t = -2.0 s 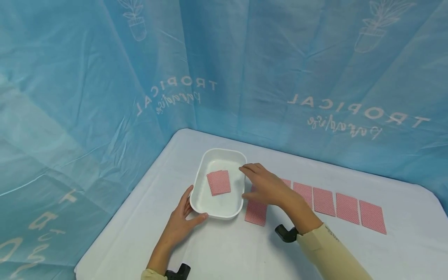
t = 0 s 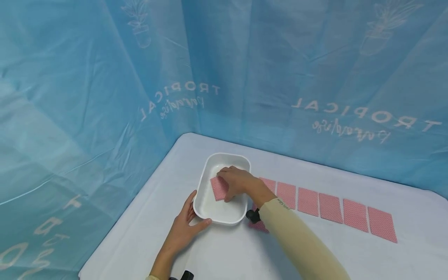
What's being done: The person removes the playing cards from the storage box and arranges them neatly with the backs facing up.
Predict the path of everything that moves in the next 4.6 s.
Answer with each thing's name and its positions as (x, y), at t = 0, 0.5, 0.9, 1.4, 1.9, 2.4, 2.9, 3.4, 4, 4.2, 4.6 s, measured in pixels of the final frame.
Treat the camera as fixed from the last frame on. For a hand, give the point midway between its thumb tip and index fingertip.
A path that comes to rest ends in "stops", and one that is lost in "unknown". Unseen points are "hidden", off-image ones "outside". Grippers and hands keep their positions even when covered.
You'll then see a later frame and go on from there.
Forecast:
red-backed playing card: (221, 187) (221, 189) (221, 190) (223, 187) (225, 186) (226, 186) (226, 186) (232, 187) (245, 190) (252, 193) (259, 199)
right hand: (221, 188) (222, 190) (222, 189) (224, 187) (225, 187) (226, 187) (226, 186) (232, 186) (243, 190) (248, 193) (255, 199)

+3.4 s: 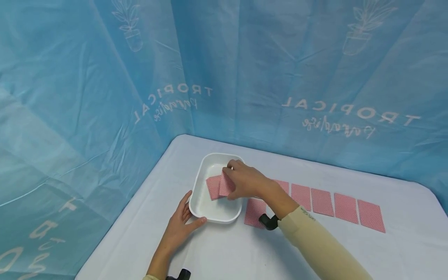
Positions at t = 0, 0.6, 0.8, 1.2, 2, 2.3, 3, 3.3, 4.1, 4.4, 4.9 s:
red-backed playing card: (226, 185) (239, 187) (246, 190) (252, 196) (259, 205) (262, 209) (266, 214) (270, 216) (276, 220) stops
right hand: (227, 184) (237, 188) (243, 191) (249, 196) (257, 207) (260, 210) (264, 215) (268, 218) (273, 222) (274, 222) (269, 208)

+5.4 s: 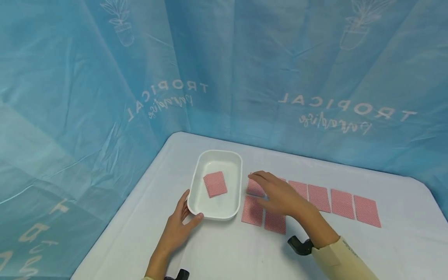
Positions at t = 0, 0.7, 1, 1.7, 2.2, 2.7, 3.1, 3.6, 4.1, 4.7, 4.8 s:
right hand: (253, 188) (225, 182) (224, 183) (216, 183) (214, 182) (213, 183) (213, 184) (213, 182) (216, 179) (222, 180) (223, 180)

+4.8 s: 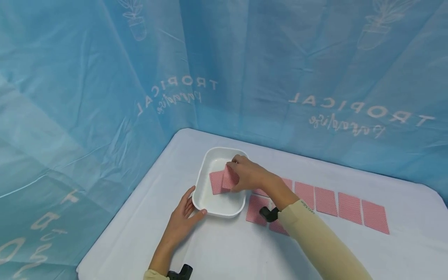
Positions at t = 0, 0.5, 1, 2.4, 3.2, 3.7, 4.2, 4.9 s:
red-backed playing card: (230, 177) (235, 175) (250, 180) (285, 205) (296, 215) (305, 223) stops
right hand: (230, 179) (235, 175) (249, 180) (282, 204) (294, 216) (302, 221) (303, 225) (302, 226)

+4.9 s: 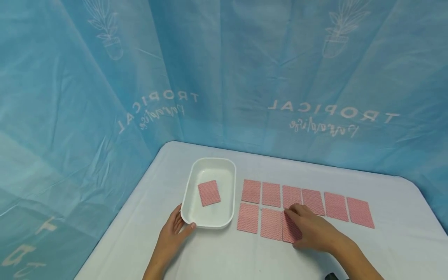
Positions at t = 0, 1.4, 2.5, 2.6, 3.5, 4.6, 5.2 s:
right hand: (290, 228) (244, 192) (212, 193) (212, 193) (206, 196) (212, 196) (212, 196)

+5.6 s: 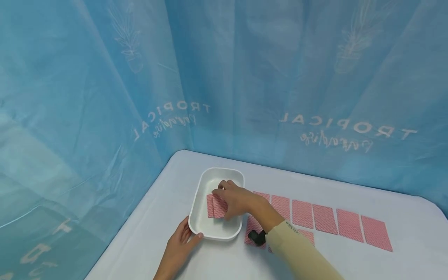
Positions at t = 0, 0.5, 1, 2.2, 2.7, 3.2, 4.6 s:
red-backed playing card: (221, 205) (223, 203) (227, 203) (234, 202) (248, 203) (259, 207) (292, 225)
right hand: (220, 203) (223, 203) (227, 203) (234, 204) (245, 205) (257, 207) (291, 226)

